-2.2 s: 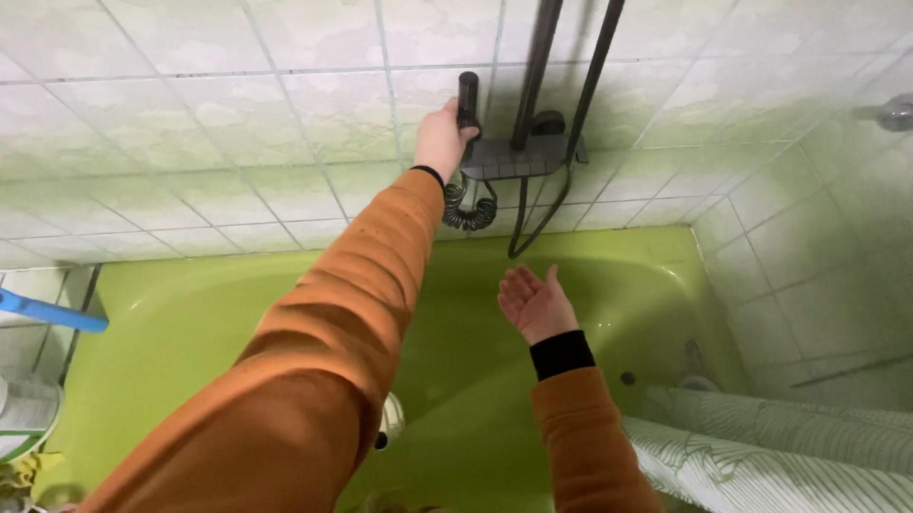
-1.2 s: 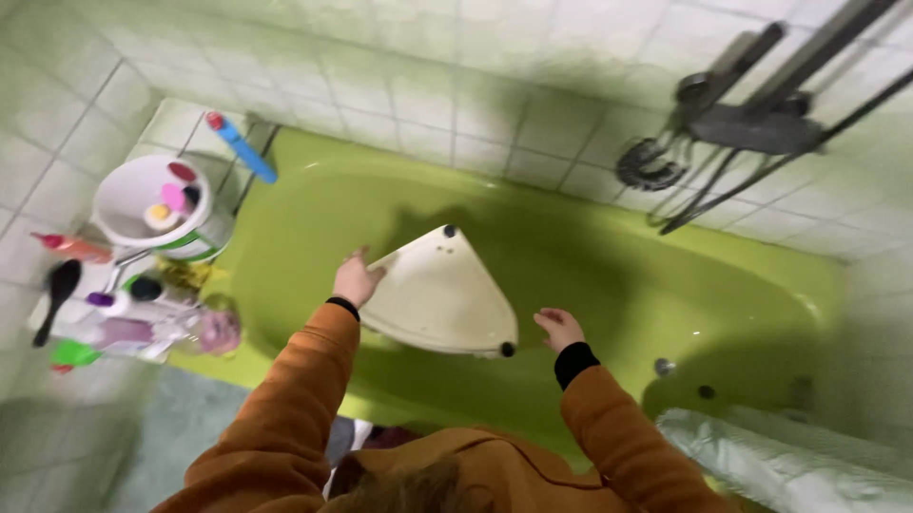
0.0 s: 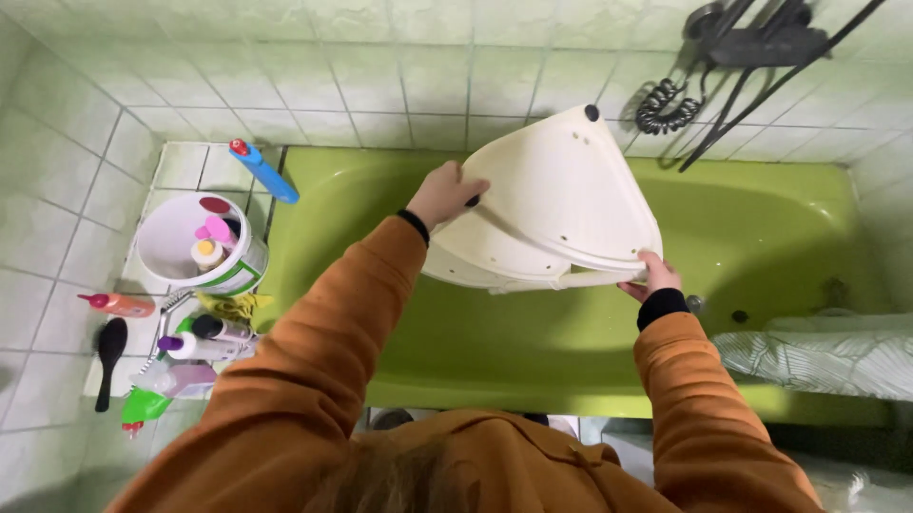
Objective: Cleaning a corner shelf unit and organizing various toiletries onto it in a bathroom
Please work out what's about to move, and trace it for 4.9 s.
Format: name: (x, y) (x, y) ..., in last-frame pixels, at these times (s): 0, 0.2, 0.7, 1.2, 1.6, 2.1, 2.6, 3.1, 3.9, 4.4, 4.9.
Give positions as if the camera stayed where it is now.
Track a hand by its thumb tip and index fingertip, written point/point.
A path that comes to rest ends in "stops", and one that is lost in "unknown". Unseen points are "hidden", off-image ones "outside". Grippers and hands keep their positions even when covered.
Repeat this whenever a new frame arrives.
white plastic corner shelf unit: (542, 211) (556, 210) (553, 208) (547, 212) (538, 220) (514, 229) (504, 245) (524, 255) (511, 268) (526, 270) (497, 307)
left hand: (493, 190)/(464, 186) (540, 189)/(542, 174) (656, 164)/(608, 166) (627, 168)/(592, 173) (635, 183)/(594, 178) (627, 226)/(588, 215) (606, 238)/(564, 225) (606, 279)/(595, 266) (545, 323)/(537, 305) (534, 315)/(527, 293) (480, 301)/(468, 270)
right hand: (638, 251)/(652, 259) (668, 262)/(670, 271) (667, 271)/(657, 278) (656, 267)/(647, 276) (644, 270)/(632, 281) (626, 292)/(624, 305) (592, 271)/(607, 274) (589, 261)/(606, 265) (588, 278)/(597, 261) (580, 298)/(588, 272) (583, 302)/(599, 266)

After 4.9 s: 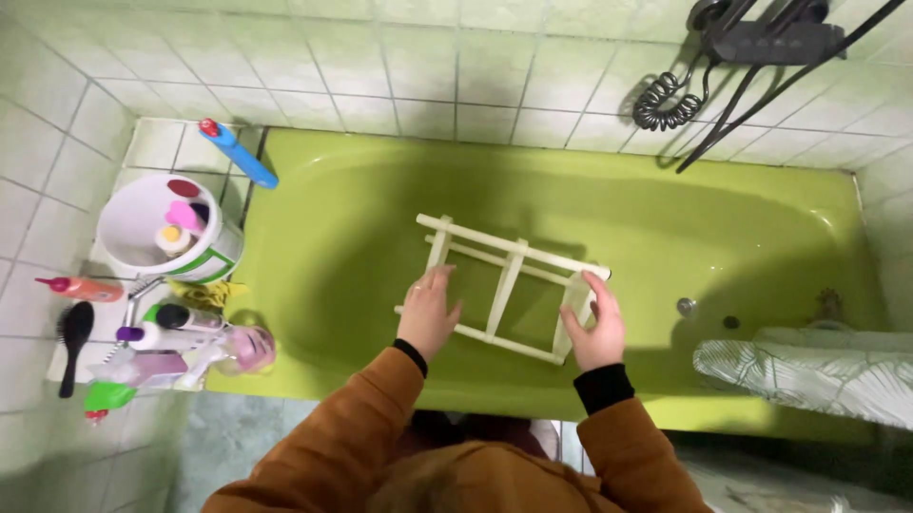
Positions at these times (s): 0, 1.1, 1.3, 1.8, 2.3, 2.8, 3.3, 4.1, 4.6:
left hand: (458, 304)/(448, 272) (358, 331)/(339, 300) (349, 346)/(325, 312) (347, 399)/(301, 368) outside/(130, 483) outside outside outside outside
right hand: (564, 311)/(583, 274) (433, 289)/(432, 241) (454, 275)/(447, 247) (451, 312)/(442, 257) (297, 417)/(271, 345) outside/(190, 470) (132, 478)/(113, 407) (115, 311)/(110, 250) (121, 296)/(109, 242)

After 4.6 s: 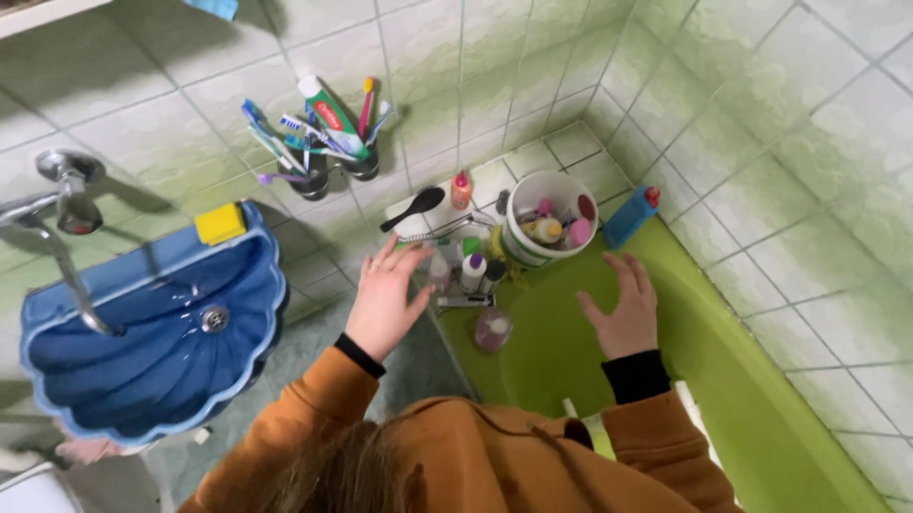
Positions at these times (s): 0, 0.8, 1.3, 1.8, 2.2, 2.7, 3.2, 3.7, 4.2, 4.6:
white bucket of toiletries: (549, 218) (549, 218) (551, 217) (567, 220) (508, 258) (381, 395) (398, 399) (404, 368) (407, 364) (390, 379)
left hand: (431, 293)/(432, 255) (484, 259)/(487, 233) (462, 271)/(462, 246) (453, 275)/(453, 249) (420, 317)/(419, 288) (310, 461)/(301, 432) (368, 445)/(354, 428) (396, 399)/(376, 383) (399, 407)/(384, 387) (389, 406)/(383, 388)
right hand: (578, 293)/(606, 256) (551, 259)/(559, 272) (542, 254)/(541, 258) (572, 266)/(581, 259) (534, 317)/(543, 298) (429, 436)/(441, 423) (426, 431)/(436, 416) (419, 389)/(422, 389) (419, 389)/(428, 385) (392, 389)/(403, 370)

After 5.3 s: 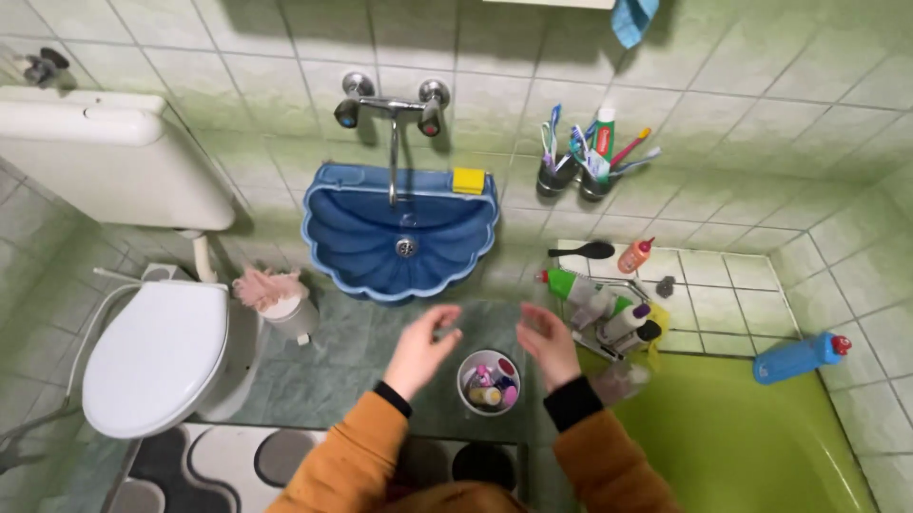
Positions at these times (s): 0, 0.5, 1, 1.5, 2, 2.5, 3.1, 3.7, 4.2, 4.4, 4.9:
yellow and green sponge: (468, 180) (468, 180) (477, 181) (415, 225) (397, 223) (410, 246) (407, 237) (398, 227) (422, 256) (430, 280) (430, 257)
chrome tap handle with blue dot: (347, 111) (347, 111) (347, 111) (355, 113) (362, 111) (361, 115) (358, 114) (359, 110) (370, 117) (368, 114) (352, 112)
left hand: (459, 334)/(459, 310) (384, 235)/(387, 221) (367, 213)/(373, 201) (375, 125)/(351, 115) (378, 121)/(367, 133) (377, 128)/(363, 132) (373, 130)/(360, 132) (373, 127)/(360, 124) (378, 133)/(369, 126) (374, 127)/(369, 124) (410, 171)/(402, 130)
right hand: (517, 328)/(526, 306) (466, 210)/(472, 202) (458, 204)/(471, 195) (426, 230)/(436, 234) (412, 220)/(409, 224) (424, 240)/(417, 246) (422, 232)/(413, 234) (422, 220)/(405, 219) (435, 245)/(428, 254) (431, 290)/(440, 290) (428, 247)/(431, 258)

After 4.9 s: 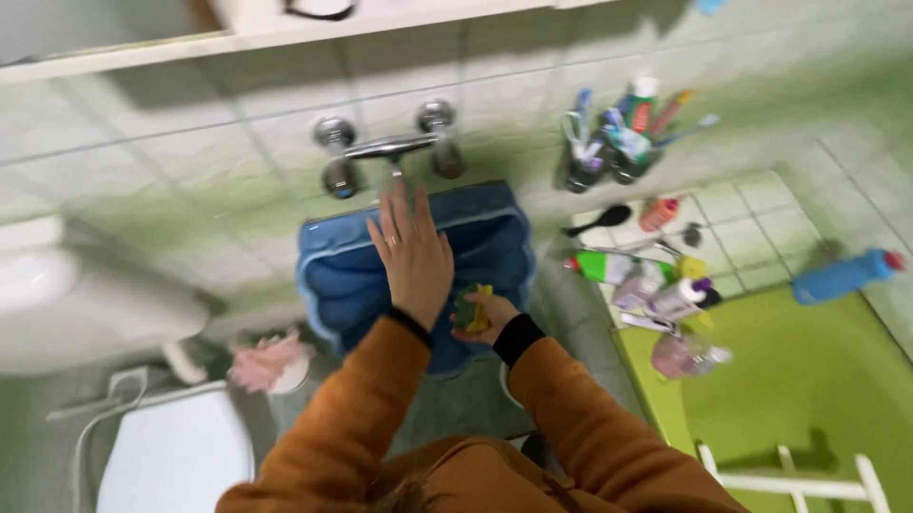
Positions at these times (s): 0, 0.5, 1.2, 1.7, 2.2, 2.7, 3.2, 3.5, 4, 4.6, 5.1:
yellow and green sponge: (474, 309) (695, 326) outside outside (831, 354) (833, 295) (767, 266) (679, 246) (635, 248) (736, 266) (867, 335)
blue bottle with red cap: (845, 276) (845, 276) (845, 276) (845, 276) (845, 276) (855, 276) (768, 237) (678, 217) (630, 222) (658, 228) (658, 228)
left hand: (436, 231)/(416, 187) (669, 313)/(657, 278) outside outside (846, 321)/(842, 315) (787, 301)/(785, 300) (748, 258)/(748, 253) (689, 236)/(691, 228) (640, 238)/(642, 229) (741, 242)/(745, 235) (827, 288)/(829, 286)
right hand: (462, 293)/(464, 301) (717, 311)/(685, 304) outside outside/(908, 364) (857, 330)/(852, 346) (846, 275)/(870, 277) (757, 243)/(776, 229) (670, 225)/(679, 208) (625, 226)/(634, 209) (741, 243)/(741, 242) (901, 317)/(850, 317)

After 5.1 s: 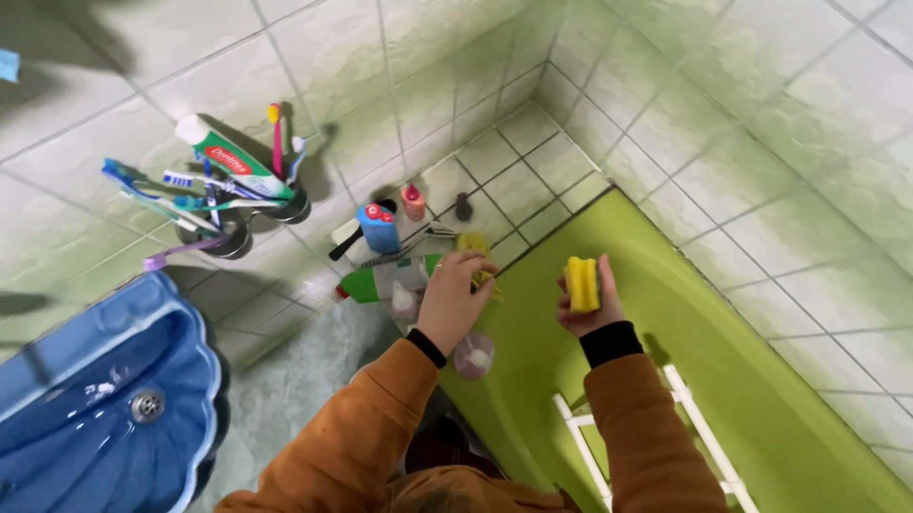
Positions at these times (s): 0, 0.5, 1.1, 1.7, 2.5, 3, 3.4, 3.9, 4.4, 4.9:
yellow and green sponge: (582, 284) (574, 307) (556, 251) (577, 208) (595, 225) (594, 211) (605, 195) (545, 221) (597, 187) (548, 197)
left hand: (491, 279)/(494, 275) (484, 309)/(488, 304) (504, 311)/(509, 306) (524, 248)/(528, 245) (543, 207)/(544, 205) (540, 210)/(540, 208) (534, 211)/(531, 208) (506, 234)/(502, 238) (491, 240)/(498, 230) (492, 242)/(500, 231)
right hand: (604, 255)/(566, 269) (578, 296)/(561, 290) (566, 234)/(550, 246) (586, 188)/(573, 204) (595, 218)/(607, 223) (587, 210)/(602, 213) (600, 202)/(613, 196) (551, 234)/(546, 218) (595, 195)/(602, 183) (552, 202)/(546, 197)

